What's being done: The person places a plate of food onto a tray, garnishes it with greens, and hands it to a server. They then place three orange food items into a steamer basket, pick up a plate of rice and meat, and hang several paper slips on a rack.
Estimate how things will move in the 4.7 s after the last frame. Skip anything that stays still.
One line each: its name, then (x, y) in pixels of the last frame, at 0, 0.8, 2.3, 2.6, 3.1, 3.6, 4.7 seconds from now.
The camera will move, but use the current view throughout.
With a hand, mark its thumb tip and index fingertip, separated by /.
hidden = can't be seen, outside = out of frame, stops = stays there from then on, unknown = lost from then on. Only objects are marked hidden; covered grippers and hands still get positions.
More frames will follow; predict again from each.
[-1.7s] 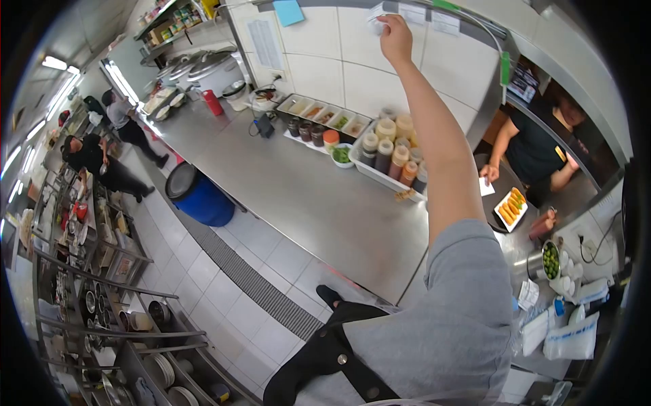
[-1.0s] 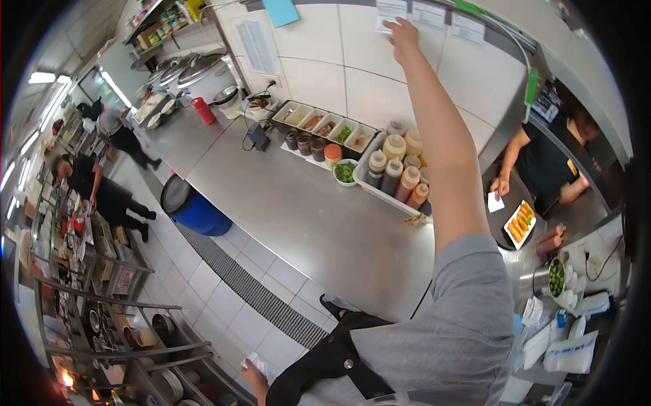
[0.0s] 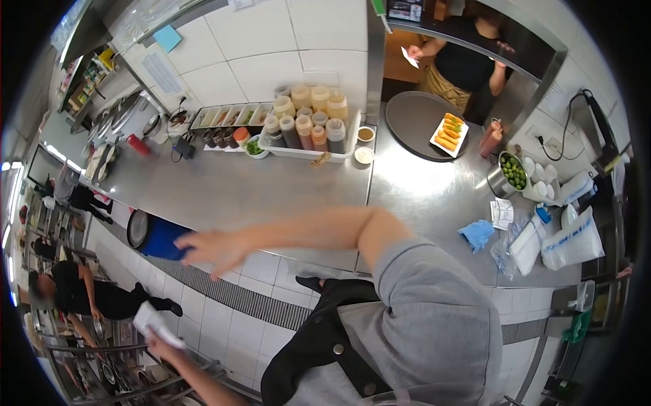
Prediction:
long white printed order slip: (151, 321) (231, 322) (115, 245) (96, 264) (74, 255) (61, 251) (39, 297)
short white printed order slip: hidden (278, 354) (181, 311) (154, 322) (110, 287) hidden (122, 331)
left hand: (148, 325)/(153, 328) (243, 337)/(250, 332) (167, 302)/(176, 312) (143, 317)/(150, 324) (107, 283)/(109, 289) (148, 320)/(149, 321) (120, 333)/(123, 335)
right hand: (217, 282)/(186, 265) (245, 323)/(225, 316) (119, 239)/(106, 234) (98, 259)/(89, 257) (76, 252)/(70, 249) (62, 247)/(57, 248) (38, 295)/(36, 296)

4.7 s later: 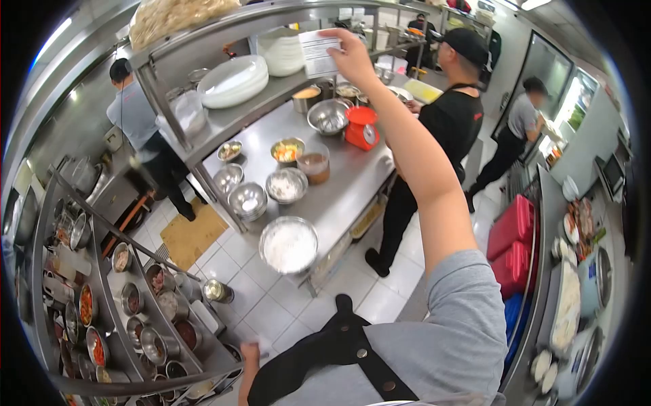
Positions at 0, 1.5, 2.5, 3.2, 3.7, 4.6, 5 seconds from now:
left hand: (257, 341)/(253, 342) (293, 349)/(290, 350) unknown
right hand: (330, 48)/(324, 34) (341, 92)/(347, 86) (283, 356)/(282, 351) outside unknown

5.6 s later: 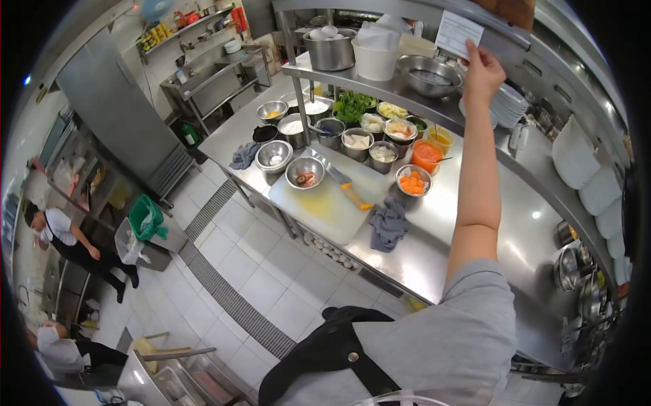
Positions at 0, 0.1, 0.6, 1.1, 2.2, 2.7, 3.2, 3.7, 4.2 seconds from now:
round bamboo steamer basket: hidden hidden hidden hidden outside outside (338, 194) (328, 201) (331, 197)
left hand: (293, 362)/(292, 360) (288, 361)/(287, 359) (263, 315)/(261, 311) (290, 349)/(289, 349) (273, 367)/(273, 367) (267, 355)/(268, 354) (271, 371)/(268, 373) (271, 371)/(270, 374) (277, 359)/(277, 361)
right hand: (469, 41)/(470, 46) (468, 43)/(470, 46) (475, 40)/(482, 45) (467, 25)/(472, 33) unknown

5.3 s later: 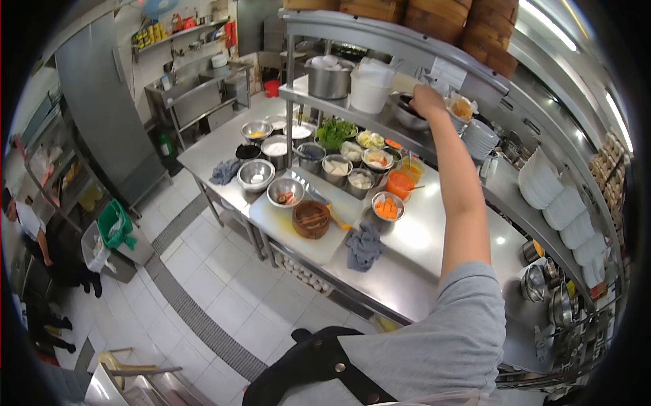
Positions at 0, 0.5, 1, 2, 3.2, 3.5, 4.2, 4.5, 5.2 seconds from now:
three orange carrot slices: hidden hidden hidden hidden hidden (377, 194) (311, 215) stops
left hand: (260, 367)/(261, 368) (261, 354)/(257, 349) (308, 248)/(308, 235) (300, 233)/(308, 224) (336, 234)/(341, 225) (343, 220)/(347, 208) (302, 215)/(305, 213) (304, 215)/(306, 213) (303, 211)/(300, 210)
right hand: (414, 101)/(419, 97) (385, 146)/(378, 138) (307, 234)/(312, 217) (373, 186)/(374, 187) (391, 212)/(391, 208) (379, 199)/(378, 195) (317, 214)/(317, 214) (318, 210)/(319, 211) (325, 203)/(329, 201)

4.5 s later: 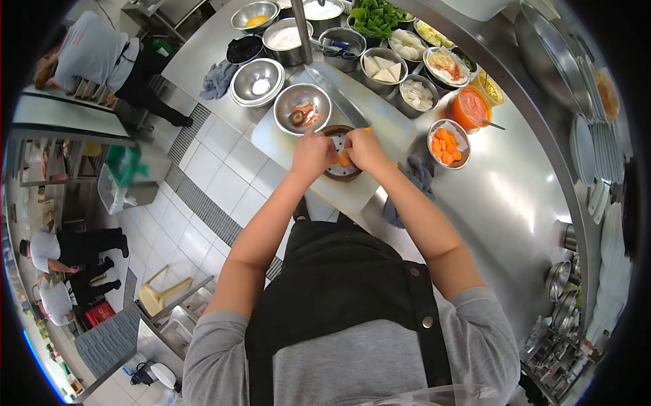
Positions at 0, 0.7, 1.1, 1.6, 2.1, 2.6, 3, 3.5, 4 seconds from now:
round bamboo steamer basket: (341, 153) (341, 153) (340, 160) (213, 135) (186, 61) (209, 39) (194, 42) (194, 42) hidden
perforated round steamer liner: (341, 157) (341, 157) (338, 160) (206, 138) (183, 62) (206, 39) (186, 43) (186, 43) hidden
three orange carrot slices: (341, 159) (339, 156) (337, 163) (208, 141) (184, 62) (206, 39) (186, 44) (186, 44) hidden
left hand: (328, 155)/(331, 150) (324, 155)/(321, 152) (283, 213)/(279, 212) (212, 276)/(213, 278) (224, 288)/(227, 289) (205, 271)/(209, 273) (196, 256)/(198, 257) (231, 268)/(234, 272) (282, 315)/(287, 319)
right hand: (349, 148)/(350, 149) (361, 137)/(368, 133) (364, 156)/(370, 153) (221, 116)/(229, 115) (192, 57)/(201, 57) (215, 36)/(220, 41) (176, 58)/(186, 50) (184, 212)/(174, 220) (202, 179)/(200, 174)

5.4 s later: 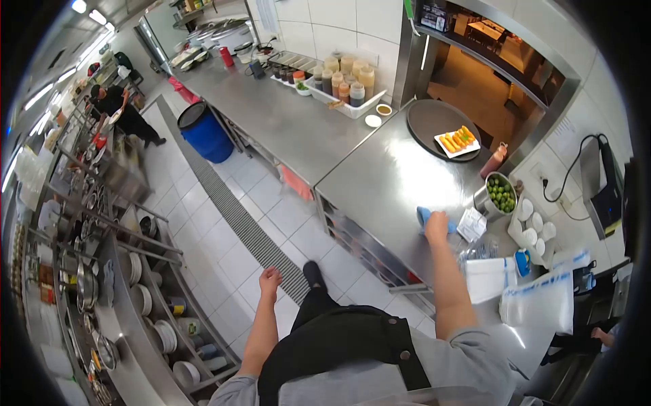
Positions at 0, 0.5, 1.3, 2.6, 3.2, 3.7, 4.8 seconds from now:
white paper order slip: hidden outside outside (412, 114) (480, 210) hidden hidden
left hand: (277, 270)/(275, 268) (305, 112)/(304, 109) outside (408, 120)/(409, 118) (398, 175)/(400, 172) (381, 137)/(381, 136) (197, 109)/(197, 109)
right hand: (433, 221)/(432, 219) (432, 208)/(437, 206) (361, 209)/(383, 198) (389, 131)/(408, 122) (481, 207)/(488, 202) (486, 225)/(501, 230) (246, 117)/(249, 108)

